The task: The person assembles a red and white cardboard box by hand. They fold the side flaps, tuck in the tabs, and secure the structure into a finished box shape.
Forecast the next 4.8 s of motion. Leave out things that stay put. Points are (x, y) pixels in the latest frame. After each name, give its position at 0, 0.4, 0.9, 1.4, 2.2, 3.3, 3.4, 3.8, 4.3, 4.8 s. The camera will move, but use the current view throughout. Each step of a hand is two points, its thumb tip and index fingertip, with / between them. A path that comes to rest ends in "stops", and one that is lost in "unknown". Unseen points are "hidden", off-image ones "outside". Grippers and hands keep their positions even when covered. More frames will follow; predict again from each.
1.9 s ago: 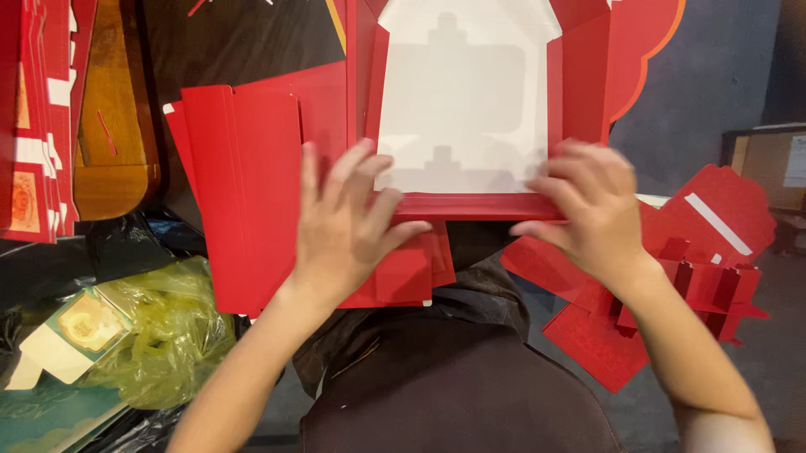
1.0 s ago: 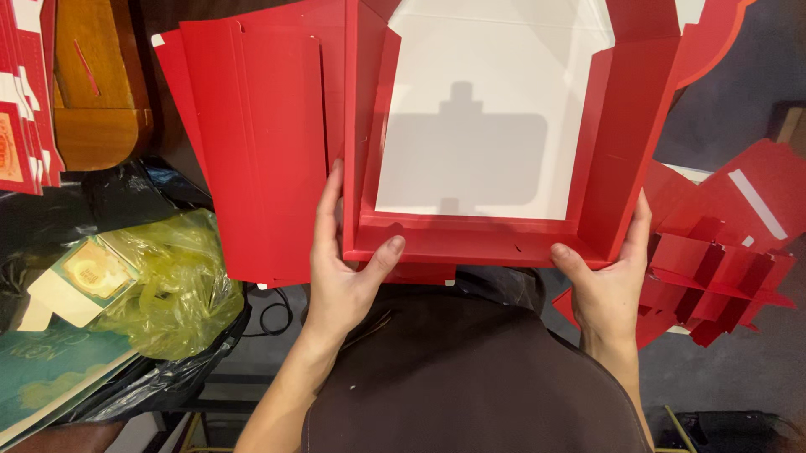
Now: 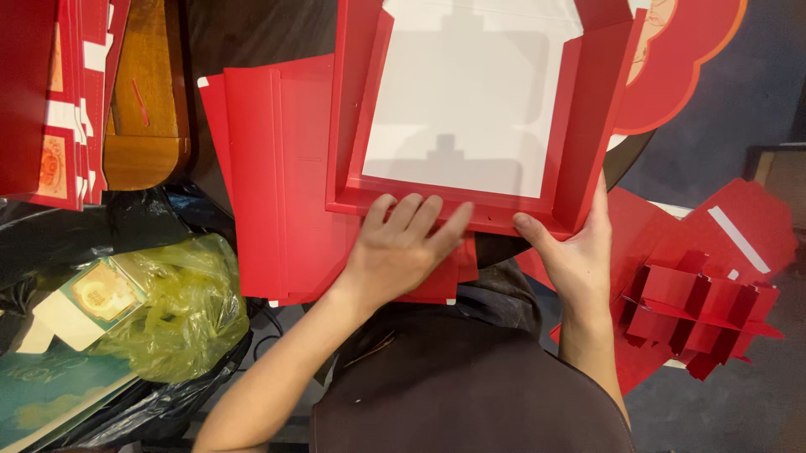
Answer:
red cardboard box with white interior: (471, 98) (458, 98) (503, 104) (481, 91) (479, 91) (605, 0) outside outside outside outside
left hand: (431, 227)/(467, 198) (420, 231)/(465, 204) (453, 262)/(450, 241) (408, 241)/(394, 231) (425, 242)/(411, 228) (504, 152)/(499, 124) (508, 150)/(501, 122) (512, 146)/(506, 123) (344, 143)/(302, 79) (282, 100)/(265, 70)
right hand: (512, 214)/(575, 145) (528, 252)/(574, 170) (497, 238)/(493, 225) (462, 232)/(458, 172) (533, 206)/(529, 155) (604, 137)/(637, 67) (605, 144)/(636, 89) (601, 139)/(617, 89) (603, 119)/(614, 67) (626, 115)/(609, 79)

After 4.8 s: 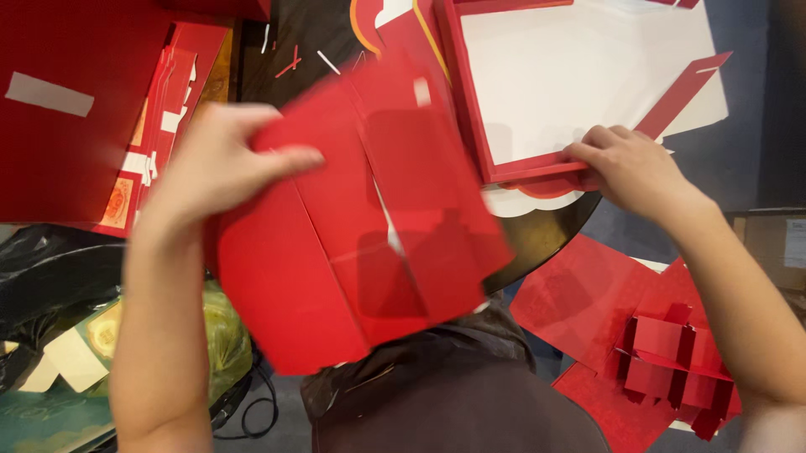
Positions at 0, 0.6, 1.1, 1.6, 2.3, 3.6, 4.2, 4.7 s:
red cardboard box with white interior: (567, 82) (604, 168) (534, 185) (451, 178) (433, 166) (452, 160) stops
stack of flat red cardboard blanks: (359, 214) outside (439, 32) hidden hidden hidden hidden hidden
left hand: (317, 157)/(303, 136) outside (388, 154)/(381, 118) (317, 118)/(324, 100) (318, 255)/(347, 234) (357, 195)/(356, 183) (351, 252)/(364, 246) (332, 180)/(349, 157)
right hand: (587, 179)/(571, 151) (650, 274)/(625, 254) (606, 276)/(575, 253) (507, 284)/(474, 259) (441, 280)/(453, 250) (450, 269)/(473, 226) (448, 266)/(471, 229) (449, 268)/(463, 229)

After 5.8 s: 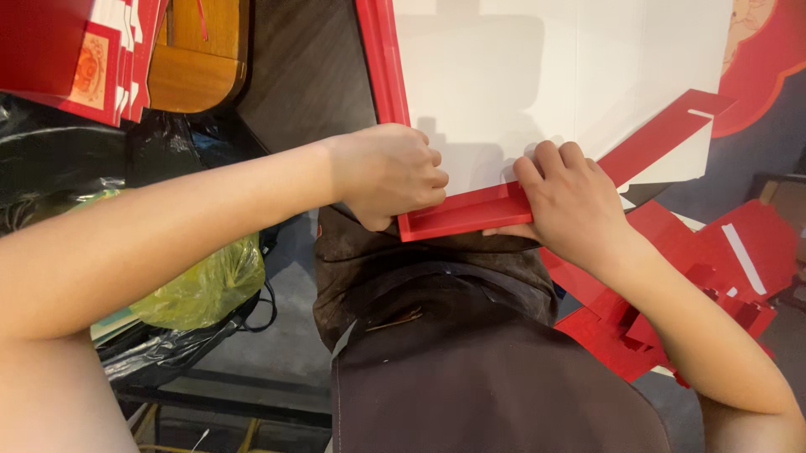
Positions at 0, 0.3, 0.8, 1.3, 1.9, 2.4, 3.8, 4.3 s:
red cardboard box with white interior: (529, 88) (527, 90) (529, 89) (532, 93) (529, 99) (525, 103) (525, 112) (524, 115)
left hand: (384, 209)/(405, 195) (382, 207)/(396, 194) (385, 211)/(397, 196) (387, 212)/(397, 198) (387, 215)/(400, 197) (407, 246)/(423, 221) (462, 242)/(466, 222) (465, 243)/(470, 219)
right hand: (491, 232)/(530, 172) (494, 229)/(532, 178) (553, 231)/(570, 168) (575, 219)/(575, 174) (560, 227)/(571, 198) (570, 221)/(571, 204) (514, 238)/(499, 209) (509, 242)/(499, 213)

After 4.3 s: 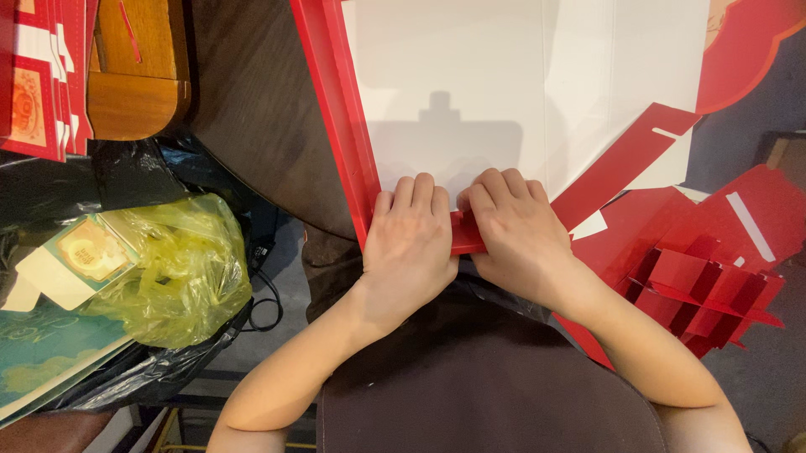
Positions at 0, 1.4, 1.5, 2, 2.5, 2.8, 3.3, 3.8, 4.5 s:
red cardboard box with white interior: (489, 101) (482, 98) (485, 96) (480, 95) (482, 97) (479, 105) (469, 108) stops
left hand: (435, 243)/(438, 218) (410, 236)/(417, 221) (415, 234)/(420, 219) (409, 246)/(408, 215) (399, 251)/(396, 222) (374, 271)/(384, 234) (368, 252)/(367, 245) (344, 249)/(374, 211) (357, 226)/(389, 206)
right hand: (483, 238)/(470, 208) (488, 241)/(465, 212) (488, 242)/(463, 212) (486, 244)/(462, 211) (443, 253)/(434, 215) (447, 251)/(420, 222) (405, 272)/(405, 232) (401, 265)/(398, 225) (406, 270)/(404, 227)

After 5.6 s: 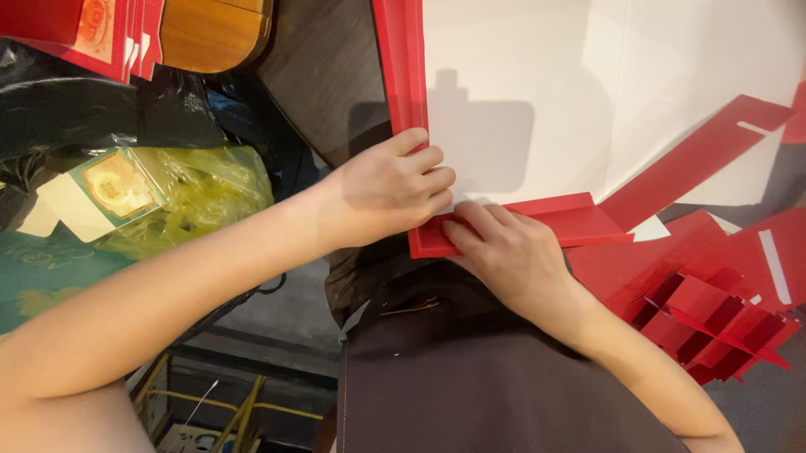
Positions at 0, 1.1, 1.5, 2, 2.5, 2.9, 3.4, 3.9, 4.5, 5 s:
red cardboard box with white interior: (548, 91) (618, 103) (614, 95) (605, 94) (569, 95) (572, 96) (583, 97) (578, 100) (571, 99) (567, 103)
left hand: (425, 200)/(426, 192) (421, 182)/(442, 158) (503, 107)/(493, 80) (506, 47)/(515, 20) (454, 250)/(468, 168) (467, 244)/(497, 211) (432, 110)/(455, 80) (416, 127)/(451, 63) (420, 183)/(443, 152) (463, 226)/(480, 213)
right hand: (448, 250)/(454, 223) (480, 237)/(470, 195) (480, 231)/(499, 202) (474, 220)/(515, 224) (530, 226)/(561, 237) (545, 225)/(551, 230) (545, 225)/(553, 236) (544, 226)/(553, 237) (539, 227)/(552, 239) (495, 269)/(519, 226)

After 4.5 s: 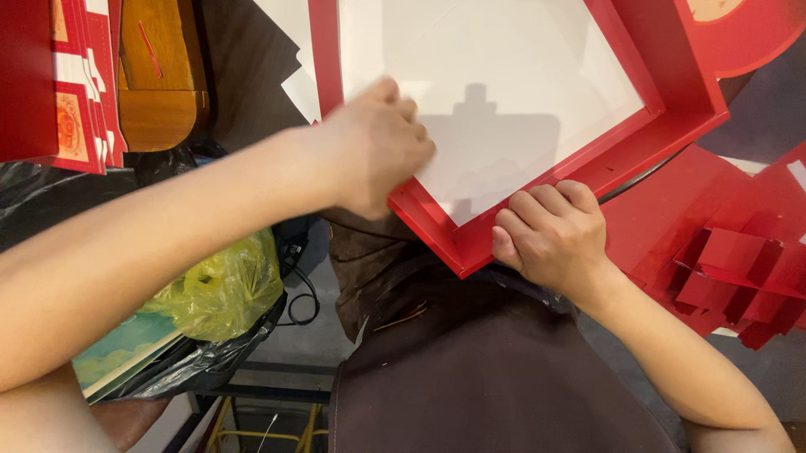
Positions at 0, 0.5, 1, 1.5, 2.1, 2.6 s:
red cardboard box with white interior: (497, 86) (498, 89) (501, 94) (497, 96) (499, 93) (480, 97)
left hand: (375, 201)/(393, 166) (433, 231)/(445, 215) (438, 230)/(450, 219) (445, 235)/(449, 234) (435, 244)/(438, 234) (463, 260)/(451, 249)
right hand: (497, 219)/(516, 228) (463, 270)/(480, 221) (460, 286)/(476, 224) (462, 285)/(479, 235) (485, 276)/(483, 226) (521, 244)/(508, 218)

